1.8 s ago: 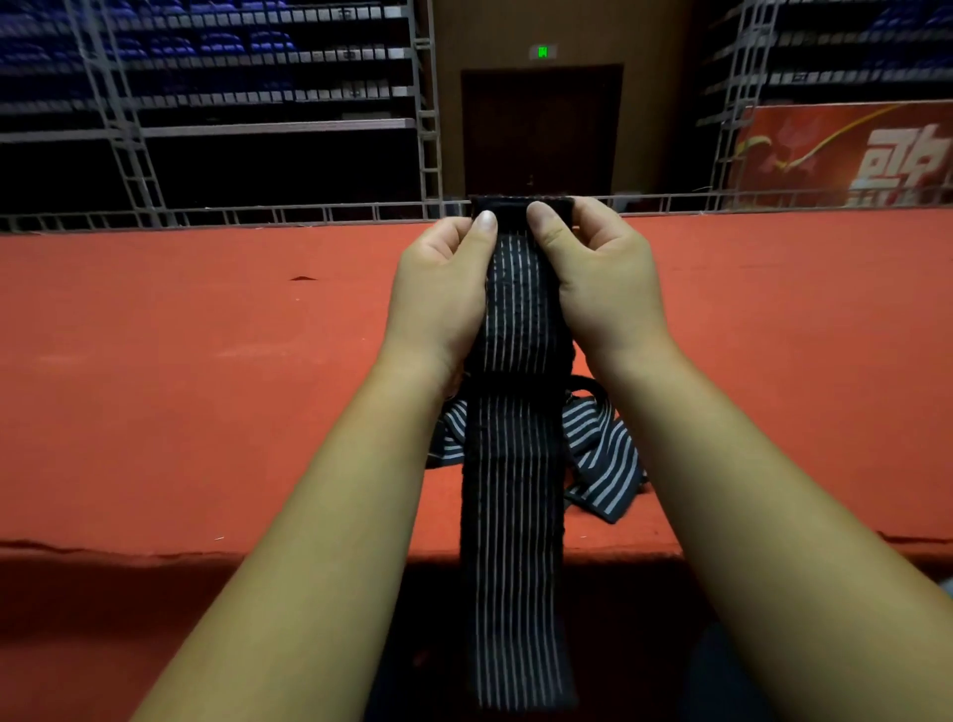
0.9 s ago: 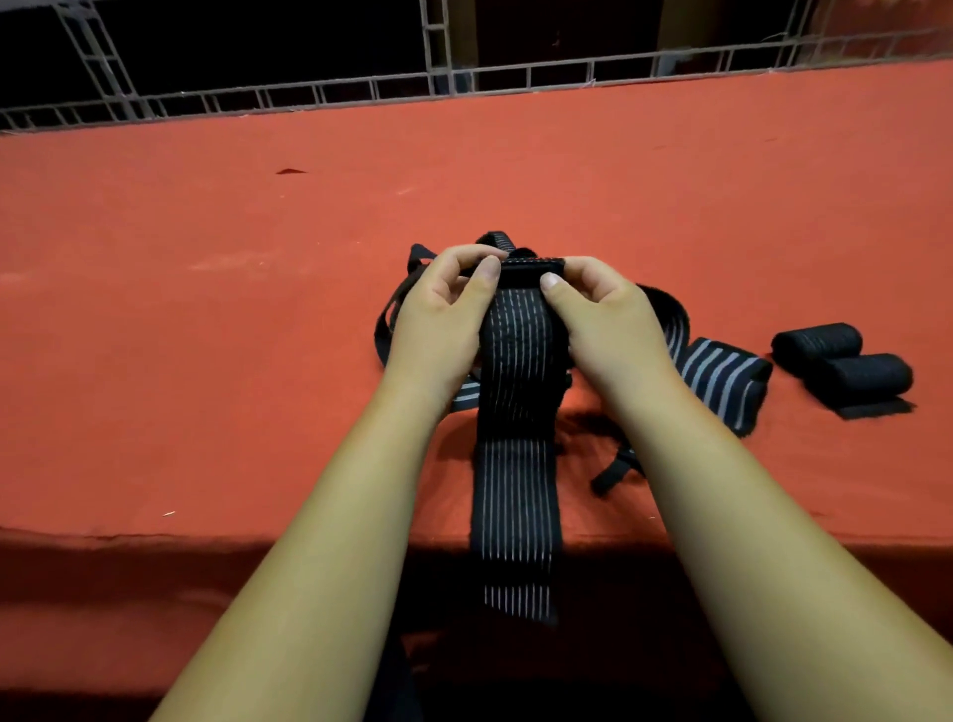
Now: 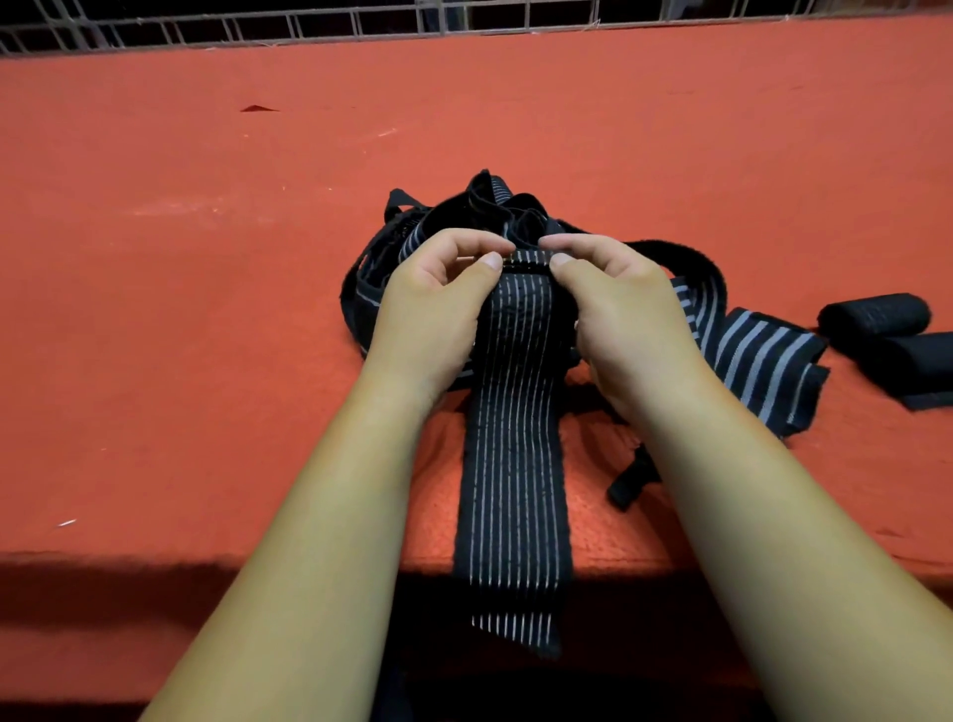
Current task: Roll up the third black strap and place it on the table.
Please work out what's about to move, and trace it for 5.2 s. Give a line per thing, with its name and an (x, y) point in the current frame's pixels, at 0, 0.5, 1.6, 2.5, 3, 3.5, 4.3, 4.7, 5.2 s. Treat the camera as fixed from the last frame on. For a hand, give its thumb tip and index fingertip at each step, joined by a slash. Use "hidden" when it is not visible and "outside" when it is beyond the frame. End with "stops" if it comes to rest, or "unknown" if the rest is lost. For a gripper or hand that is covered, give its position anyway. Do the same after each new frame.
black strap with thin white stripes: (515, 417) (517, 412) (524, 415) (524, 421) (522, 416) (527, 418) (541, 387) (534, 379) (540, 371)
left hand: (490, 266)/(509, 257) (502, 262)/(513, 243) (512, 274)/(520, 245) (514, 264)/(519, 262) (500, 289)/(507, 248) (506, 302)/(522, 261) (520, 264)/(541, 245) (498, 283)/(514, 251) (515, 286)/(525, 246)
right hand: (559, 262)/(538, 248) (567, 257)/(550, 249) (574, 256)/(552, 250) (571, 266)/(550, 243) (561, 275)/(551, 246) (560, 250)/(542, 297) (575, 282)/(569, 232) (563, 248)/(536, 279) (589, 247)/(552, 273)

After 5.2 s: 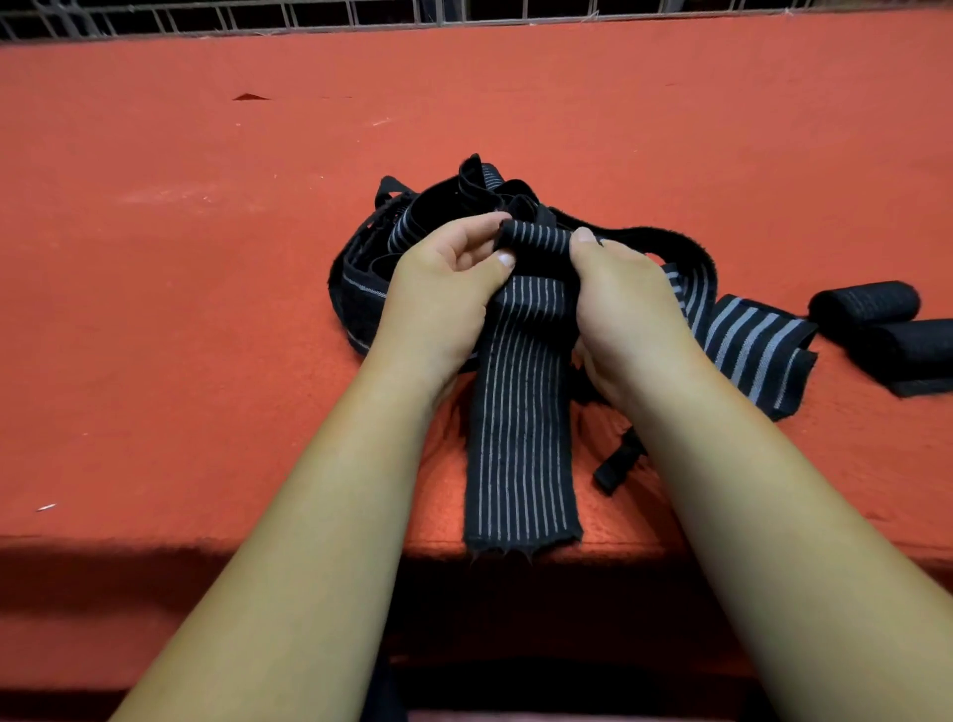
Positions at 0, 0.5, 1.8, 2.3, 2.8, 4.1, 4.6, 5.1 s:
black strap with thin white stripes: (527, 357) (534, 326) (531, 316) (530, 309) (535, 296) (542, 301) (542, 287) (533, 280)
left hand: (502, 271)/(512, 230) (523, 266)/(542, 237) (513, 245)/(507, 222) (517, 275)/(519, 230) (523, 238)/(516, 220) (513, 286)/(525, 226) (516, 255)/(536, 226) (508, 242)/(511, 222)
right hand: (576, 230)/(539, 258) (584, 218)/(572, 197) (563, 264)/(561, 226) (556, 226)/(521, 261) (566, 236)/(544, 235) (571, 207)/(550, 237) (566, 219)/(558, 217) (557, 226)/(577, 182)

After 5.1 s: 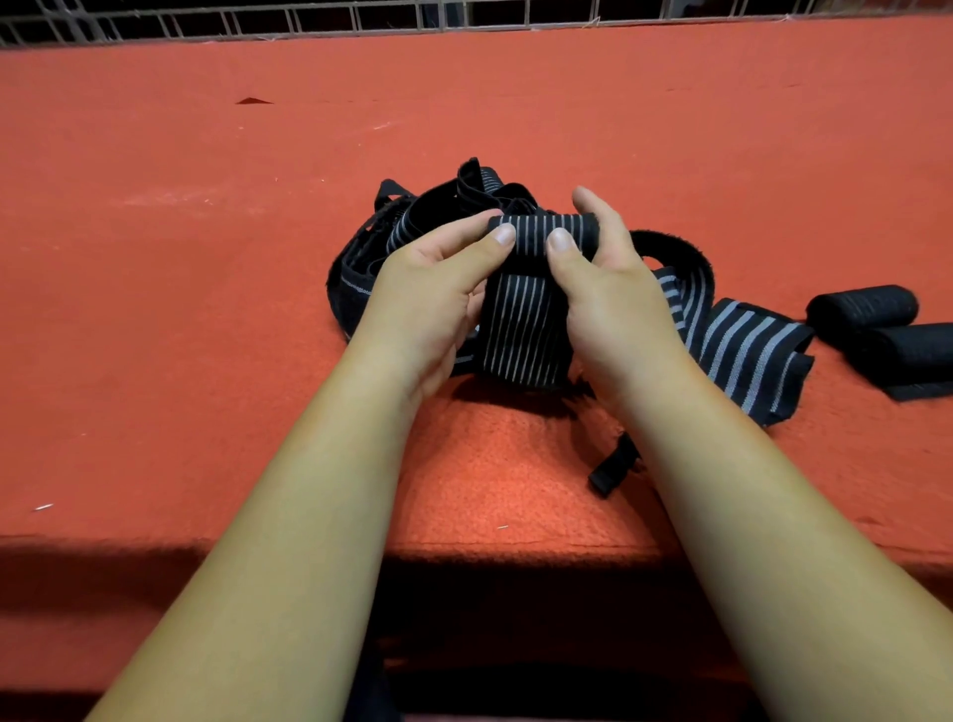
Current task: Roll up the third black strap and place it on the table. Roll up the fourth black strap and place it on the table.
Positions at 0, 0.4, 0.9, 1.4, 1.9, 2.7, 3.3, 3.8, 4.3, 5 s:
black strap with thin white stripes: (532, 283) (532, 269) (536, 263) (534, 264) (536, 260) (549, 239) (718, 246) (876, 344) (853, 372) (843, 373)
left hand: (506, 245)/(509, 226) (500, 260)/(499, 228) (503, 283)/(508, 220) (507, 253)/(505, 230) (511, 251)/(519, 245) (524, 252)/(530, 231) (774, 259)/(757, 225) outside/(950, 341) outside/(912, 371) (940, 388)/(902, 370)
right hand: (555, 230)/(575, 186) (556, 233)/(555, 201) (570, 216)/(540, 231) (559, 230)/(538, 226) (561, 239)/(552, 212) (581, 219)/(563, 216) (848, 217)/(797, 231) outside outside outside

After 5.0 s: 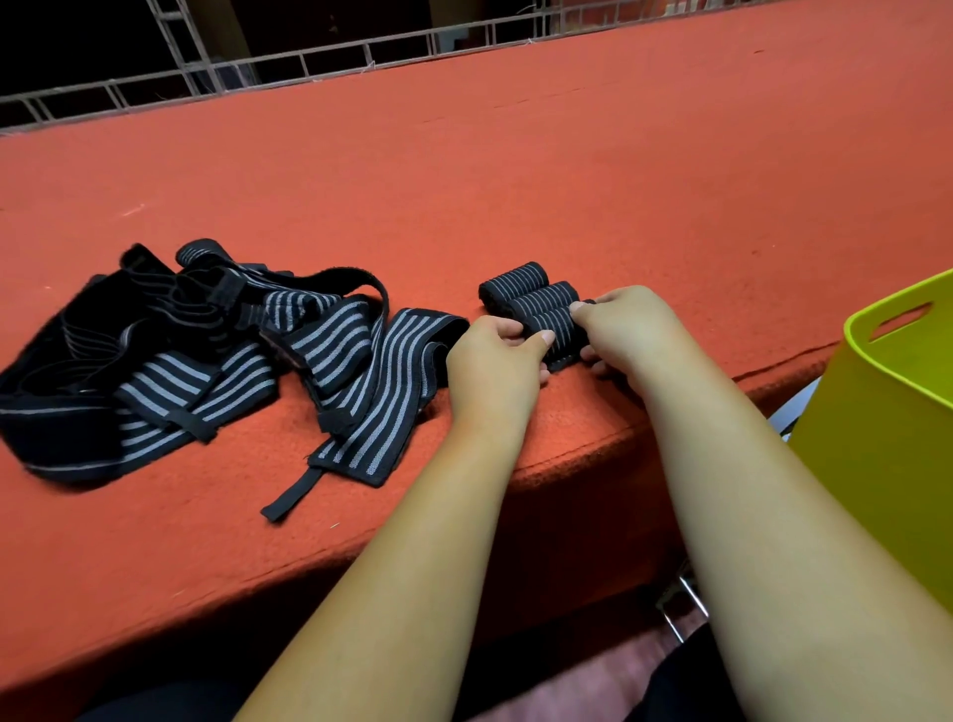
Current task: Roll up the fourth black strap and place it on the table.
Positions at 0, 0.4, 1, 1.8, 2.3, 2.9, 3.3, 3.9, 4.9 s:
black strap with thin white stripes: (557, 330) (567, 330) (578, 321) stops
black strap with thin white stripes: hidden hidden hidden hidden outside (21, 408) (13, 393) (60, 339) (133, 376)
left hand: (543, 333)/(522, 327) (538, 323)/(518, 320) (317, 297)/(320, 279) (45, 430)/(28, 385) (46, 391)/(56, 385) (16, 377)/(32, 380) outside (16, 368)/outside (72, 423)/(102, 360)
right hand: (578, 306)/(579, 330) (584, 288)/(583, 284) (361, 265)/(349, 273) (118, 389)/(101, 362) (113, 430)/(121, 363) (88, 408)/(57, 375) (53, 409)/(65, 395) (68, 332)/(33, 347) (115, 326)/(93, 322)

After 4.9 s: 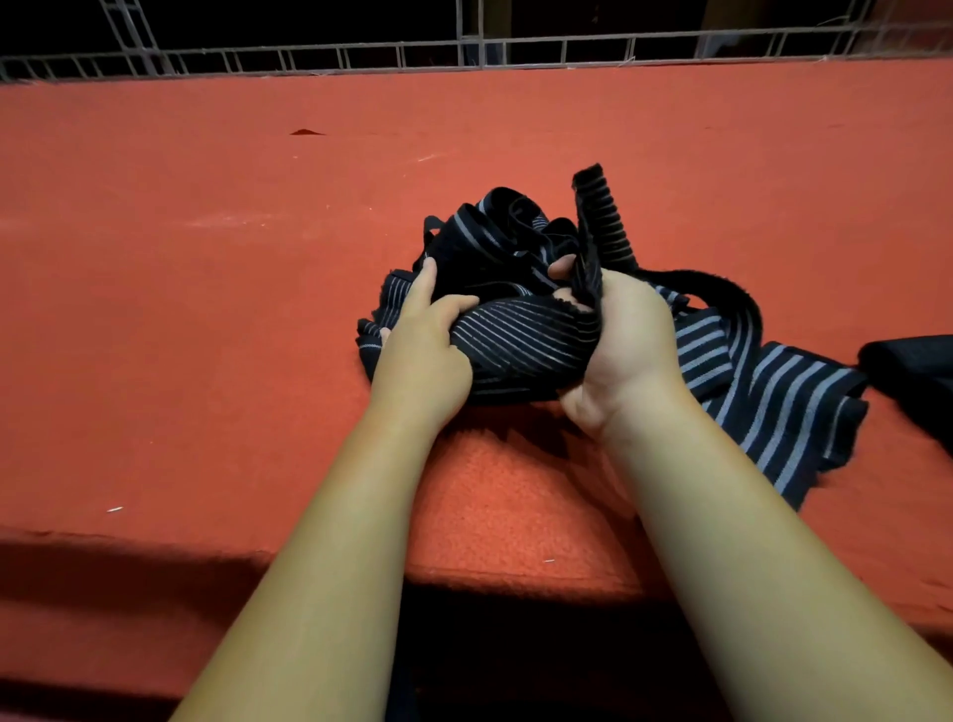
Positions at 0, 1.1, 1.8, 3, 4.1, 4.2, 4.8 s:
black strap with thin white stripes: (533, 330) (521, 311) (560, 362) (445, 404) (449, 375) (471, 360) (499, 354)
left hand: (449, 350)/(486, 302) (464, 254)/(476, 246) (533, 299)/(542, 319) (396, 352)/(391, 336) (379, 265)/(381, 258) (392, 263)/(398, 256) (453, 244)/(431, 222)
right hand: (558, 282)/(558, 275) (592, 288)/(571, 309) (562, 260)/(577, 303) (437, 341)/(438, 366) (469, 329)/(432, 322) (493, 312)/(445, 307) (503, 298)/(477, 295)

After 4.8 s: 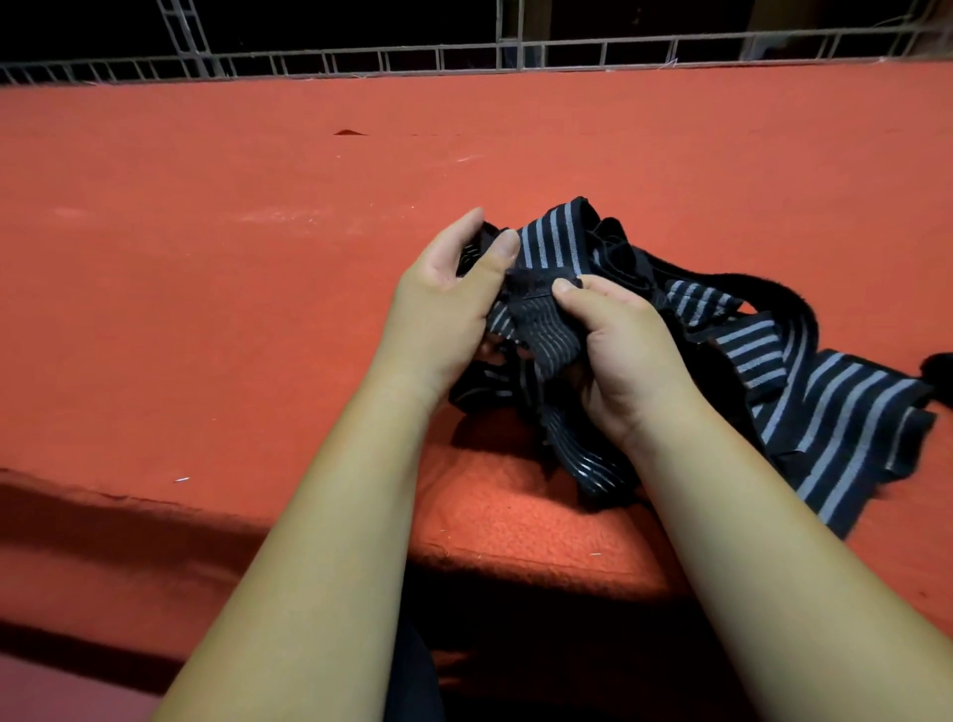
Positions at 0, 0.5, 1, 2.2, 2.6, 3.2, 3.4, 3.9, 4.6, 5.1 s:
black strap with thin white stripes: (548, 350) (558, 323) (501, 152) (602, 85) (616, 13) outside outside outside outside outside
left hand: (510, 238)/(486, 217) (513, 229)/(510, 174) outside (506, 271)/(527, 249) (463, 329)/(484, 318) (518, 53)/outside outside unknown
right hand: (555, 294)/(528, 290) (575, 199)/(544, 198) outside outside outside unknown

